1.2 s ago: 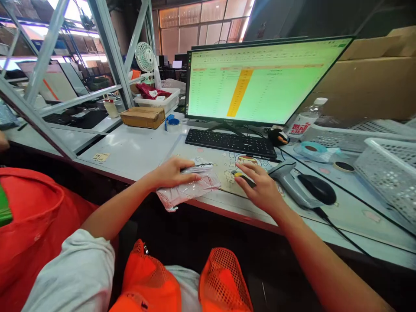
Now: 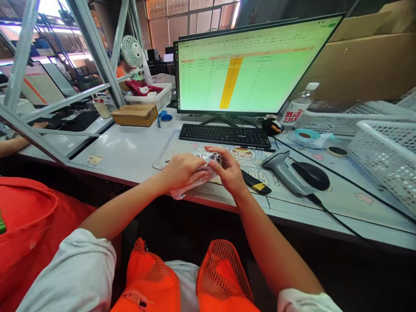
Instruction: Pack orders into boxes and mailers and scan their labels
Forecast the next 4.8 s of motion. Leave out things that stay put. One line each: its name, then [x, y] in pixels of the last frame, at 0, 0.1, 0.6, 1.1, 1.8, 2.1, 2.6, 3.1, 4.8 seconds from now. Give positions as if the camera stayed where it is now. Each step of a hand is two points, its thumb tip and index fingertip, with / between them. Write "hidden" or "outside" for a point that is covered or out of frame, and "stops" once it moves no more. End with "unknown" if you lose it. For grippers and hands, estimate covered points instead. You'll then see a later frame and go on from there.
white and pink plastic mailer: [197, 176] [197, 176] [206, 165] [191, 173] [189, 173] [193, 169] [190, 170] [193, 171] hidden
pale blue product box: hidden hidden hidden hidden [185, 175] [195, 170] [180, 160] [178, 169] [207, 171]
left hand: [207, 173]/[201, 170] [204, 168]/[202, 170] [212, 181]/[206, 183] [196, 194]/[196, 170] [191, 171]/[183, 158] [198, 179]/[193, 167] [174, 171]/[176, 159] [190, 180]/[182, 164] [193, 179]/[191, 174]
right hand: [210, 160]/[207, 152] [209, 168]/[206, 159] [224, 147]/[225, 153] [215, 151]/[213, 160] [185, 154]/[182, 158] [199, 147]/[195, 152] [194, 136]/[196, 140] [183, 152]/[186, 134] unknown

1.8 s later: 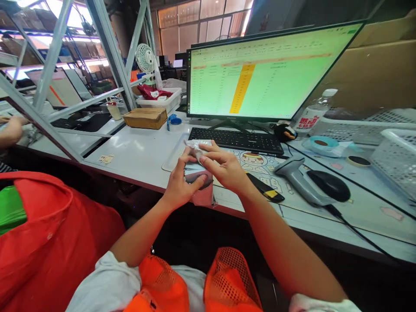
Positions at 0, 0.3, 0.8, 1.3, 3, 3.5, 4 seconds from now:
gray barcode scanner: [298, 179] [298, 179] [298, 179] [298, 179] [298, 179] [291, 168] [263, 181]
pale blue product box: [197, 177] [207, 173] [192, 163] [189, 171] [218, 175] [210, 149] [213, 145]
left hand: [203, 174]/[195, 160] [210, 182]/[205, 170] [186, 172]/[188, 161] [202, 182]/[192, 166] [204, 182]/[201, 177] [200, 159]/[193, 159] [204, 157]/[195, 157]
right hand: [199, 157]/[195, 161] [212, 150]/[207, 155] [207, 140]/[207, 143] [196, 155]/[199, 137] unknown

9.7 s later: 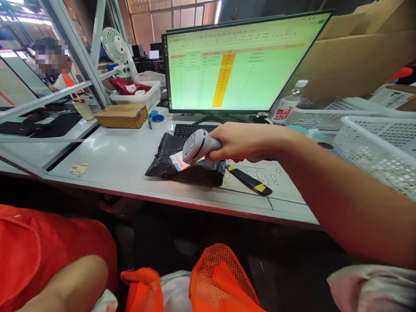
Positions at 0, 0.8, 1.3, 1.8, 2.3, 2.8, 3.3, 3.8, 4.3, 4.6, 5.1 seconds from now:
black and yellow utility knife: [250, 180] [250, 180] [250, 180] [249, 181] [206, 131] [249, 175] [252, 177] [255, 179] stops
gray barcode scanner: [203, 146] [270, 158] [273, 162] [276, 167] stops
black plastic mailer: [185, 163] [185, 163] [195, 160] [190, 149] [191, 152] [188, 160] [194, 175] [192, 178] [194, 177] [194, 177] [186, 174]
pale blue product box with card: hidden hidden hidden hidden hidden hidden hidden [194, 169] [192, 173] [192, 176] [186, 175]
right hand: [206, 161]/[211, 157] [263, 153]/[280, 153] [239, 146]/[243, 142] [242, 169]/[241, 158] [218, 137]/[206, 124] [258, 184]/[248, 172] [198, 154]/[194, 146] [192, 155]/[184, 150] [195, 155]/[185, 151] [195, 156]/[186, 153] [175, 163]/[176, 156]

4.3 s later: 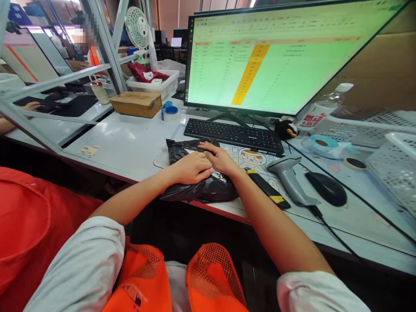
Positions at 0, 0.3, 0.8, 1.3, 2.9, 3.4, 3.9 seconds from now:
gray barcode scanner: [292, 179] [292, 179] [292, 179] [292, 179] [292, 179] [292, 179] [294, 162]
black plastic mailer: [200, 174] [200, 174] [193, 169] [194, 180] hidden hidden hidden
pale blue product box with card: [199, 170] [198, 173] [193, 171] [185, 176] [181, 224] [197, 171] [190, 136]
left hand: [213, 172]/[204, 174] [201, 192]/[187, 190] [209, 194]/[194, 195] [177, 212]/[177, 217] [161, 226]/[172, 214] [186, 191]/[183, 175] [197, 160]/[176, 146]
right hand: [204, 152]/[195, 147] [204, 153]/[195, 148] [183, 157]/[185, 151] [183, 146]/[188, 151] unknown

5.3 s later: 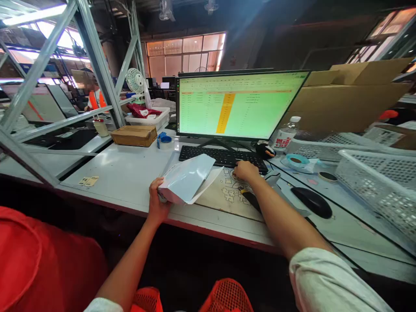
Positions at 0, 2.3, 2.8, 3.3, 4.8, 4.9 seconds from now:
gray barcode scanner: [278, 185] [278, 185] [278, 185] [278, 185] [276, 175] [282, 183]
green plastic mailer: hidden hidden hidden [184, 196] [205, 198] [203, 196]

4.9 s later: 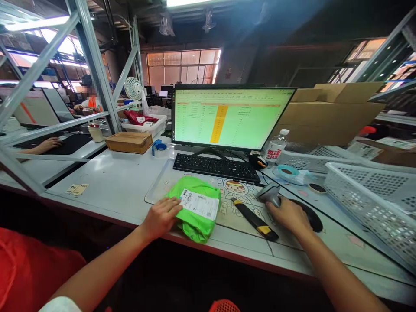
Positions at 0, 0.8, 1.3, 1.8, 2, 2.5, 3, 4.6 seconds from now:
black and yellow utility knife: [255, 219] [255, 219] [246, 211] [195, 203] [237, 221] [243, 219] [249, 217] [249, 217]
gray barcode scanner: [272, 196] [275, 206] stops
green plastic mailer: [195, 207] [179, 199] [180, 197] [178, 195] [184, 198] [191, 208] [183, 212] [243, 283]
left hand: [173, 214]/[184, 208] [155, 193]/[156, 199] [151, 189]/[157, 192] [151, 193]/[154, 195] [154, 196]/[153, 190] [196, 212]/[195, 202] [197, 219]/[188, 223] outside
right hand: [268, 201]/[271, 203] [230, 178]/[235, 173] [249, 214]/[244, 202] [187, 191]/[177, 191] [237, 216]/[225, 214] [220, 188]/[215, 180] [181, 198]/[177, 186] unknown

